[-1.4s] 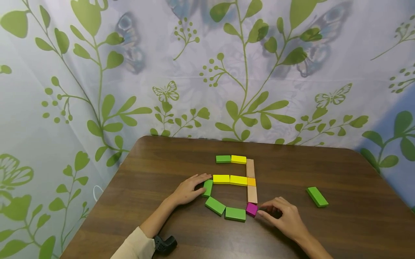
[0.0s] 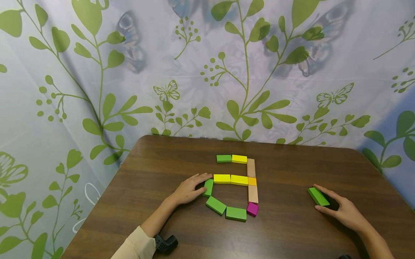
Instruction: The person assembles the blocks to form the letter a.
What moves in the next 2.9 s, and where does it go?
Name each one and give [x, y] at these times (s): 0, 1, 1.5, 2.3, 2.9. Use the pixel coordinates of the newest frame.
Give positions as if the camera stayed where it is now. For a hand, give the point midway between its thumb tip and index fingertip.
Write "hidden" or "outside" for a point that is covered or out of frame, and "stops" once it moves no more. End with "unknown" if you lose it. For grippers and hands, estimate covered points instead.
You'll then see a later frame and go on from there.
green rectangular block: [318, 196] [274, 210] [271, 212] [269, 209] hidden
right hand: [320, 195] [276, 211] stops

